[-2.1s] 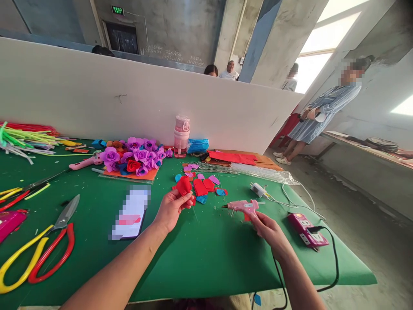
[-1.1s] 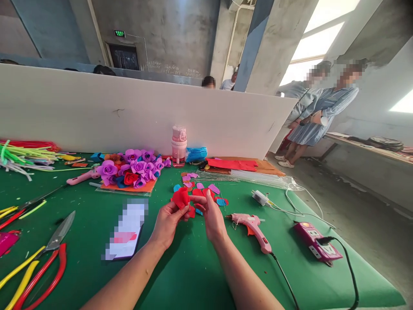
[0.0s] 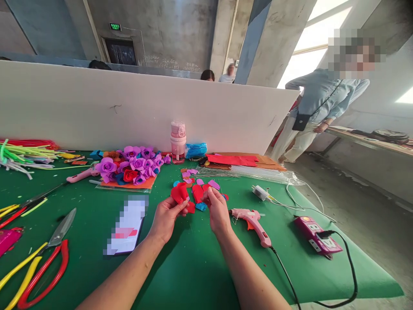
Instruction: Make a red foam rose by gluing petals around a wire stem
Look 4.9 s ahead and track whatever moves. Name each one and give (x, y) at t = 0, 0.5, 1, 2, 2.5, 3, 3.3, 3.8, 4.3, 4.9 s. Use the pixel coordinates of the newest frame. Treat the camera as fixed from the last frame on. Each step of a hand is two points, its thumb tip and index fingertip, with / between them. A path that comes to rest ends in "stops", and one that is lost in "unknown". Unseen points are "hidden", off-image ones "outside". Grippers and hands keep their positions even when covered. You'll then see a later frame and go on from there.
left hand: (190, 201)/(188, 201) (189, 201)/(188, 198) (189, 201)/(187, 200) (188, 200)/(185, 198) (187, 200)/(186, 198) (187, 200)/(187, 198) (185, 199)/(187, 195) (175, 193)/(174, 195) stops
right hand: (208, 186)/(206, 198) (200, 191)/(201, 196) (196, 193)/(197, 194) (194, 196)/(186, 192) (193, 194)/(187, 198) (185, 202)/(186, 201) (190, 199)/(190, 199) (186, 202)/(187, 202) (187, 200)/(185, 201) (188, 199)/(186, 201)

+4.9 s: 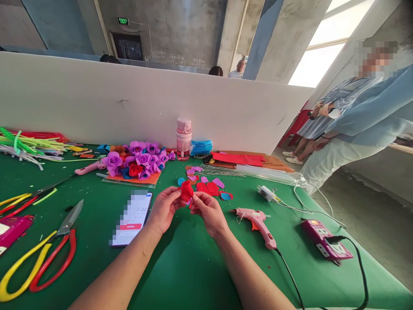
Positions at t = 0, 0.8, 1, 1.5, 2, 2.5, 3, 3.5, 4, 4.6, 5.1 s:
red foam rose on wire stem: (187, 191) (190, 188) (189, 187) (187, 189) (186, 190) (186, 190) (186, 189) (185, 189) (187, 187) (189, 190) (194, 185)
left hand: (183, 191)/(181, 193) (188, 193)/(186, 193) (192, 196)/(192, 193) (192, 196)/(192, 193) (191, 196)/(192, 191) (192, 196)/(192, 190) (192, 197)/(192, 193) (191, 195)/(191, 193) (184, 190)/(188, 193) (188, 194)/(186, 197) (184, 191)/(184, 196)

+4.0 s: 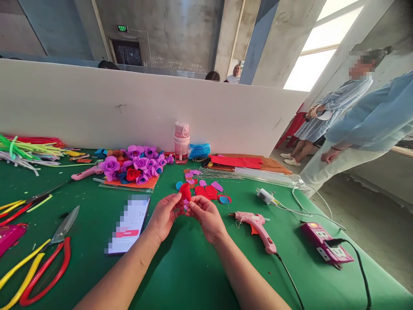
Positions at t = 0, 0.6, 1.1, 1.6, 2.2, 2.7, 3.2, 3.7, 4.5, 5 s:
red foam rose on wire stem: (185, 192) (187, 194) (192, 190) (191, 191) (187, 197) (184, 196) (190, 196) (193, 202) (189, 193) (188, 191)
left hand: (182, 195)/(186, 198) (186, 199)/(184, 202) (182, 196)/(182, 201) (196, 206)/(193, 207) (188, 201)/(188, 201) (187, 199)/(187, 199) (190, 201)/(189, 202) (188, 203)/(191, 201) (193, 203)/(189, 205) (193, 204)/(191, 203)
right hand: (189, 202)/(190, 202) (187, 203)/(188, 201) (193, 200)/(193, 196) (189, 204)/(192, 199) (189, 204)/(190, 197) (199, 196)/(193, 198) (197, 198)/(198, 202) (206, 191)/(196, 200) (198, 197)/(194, 196) (201, 196)/(194, 195)

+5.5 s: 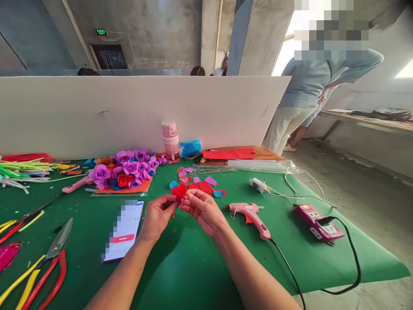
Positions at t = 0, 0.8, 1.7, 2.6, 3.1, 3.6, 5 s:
red foam rose on wire stem: (179, 191) (180, 199) (183, 204) (169, 189) (176, 193) (178, 201) (151, 184)
left hand: (181, 202)/(180, 202) (176, 201)/(180, 198) (176, 202)/(182, 200) (178, 200)/(177, 199) (184, 204)/(186, 205) (181, 205)/(182, 209) (162, 190)/(161, 191)
right hand: (188, 193)/(187, 195) (192, 189)/(182, 198) (188, 192)/(185, 201) (179, 200)/(179, 197) (178, 202)/(178, 200) (183, 200)/(179, 195) (211, 178)/(210, 181)

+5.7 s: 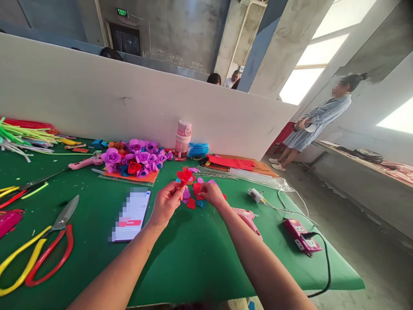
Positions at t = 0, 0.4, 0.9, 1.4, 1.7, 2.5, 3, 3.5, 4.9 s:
pink hot glue gun: (247, 219) (247, 219) (247, 219) (247, 219) (247, 219) (247, 219) (247, 219) (246, 218) (216, 235)
red foam rose on wire stem: (185, 177) (186, 176) (187, 176) (187, 177) (187, 177) (190, 186) hidden hidden hidden
red foam petal: (198, 190) (199, 191) (200, 192) (199, 191) (200, 192) (194, 206) (196, 221) (194, 230) (192, 231)
left hand: (186, 187)/(185, 191) (187, 188)/(186, 192) (188, 188)/(187, 192) (188, 189)/(187, 192) (188, 189)/(187, 193) (195, 199)/(190, 202) (198, 212)/(192, 214) (195, 221)/(192, 223) (192, 222)/(193, 225)
right hand: (201, 195)/(200, 193) (206, 192)/(203, 194) (206, 192)/(204, 193) (206, 195)/(203, 196) (208, 193)/(205, 194) (199, 198)/(194, 204) (224, 215)/(221, 226) (252, 230)/(255, 232) (217, 247)/(211, 241)

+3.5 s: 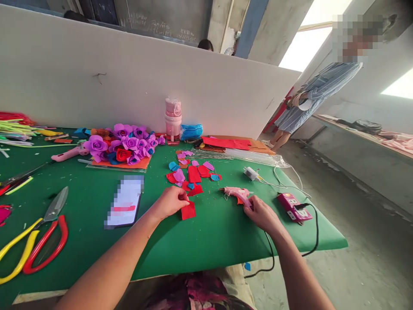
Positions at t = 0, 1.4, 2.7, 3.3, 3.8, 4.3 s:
pink hot glue gun: (240, 195) (205, 213) (203, 214) (203, 213) (205, 212) (208, 211)
right hand: (246, 207)/(249, 207) (209, 225)/(204, 219) (207, 224)/(206, 226) (208, 224)/(207, 227) (210, 222)/(207, 222) (213, 221)/(208, 217)

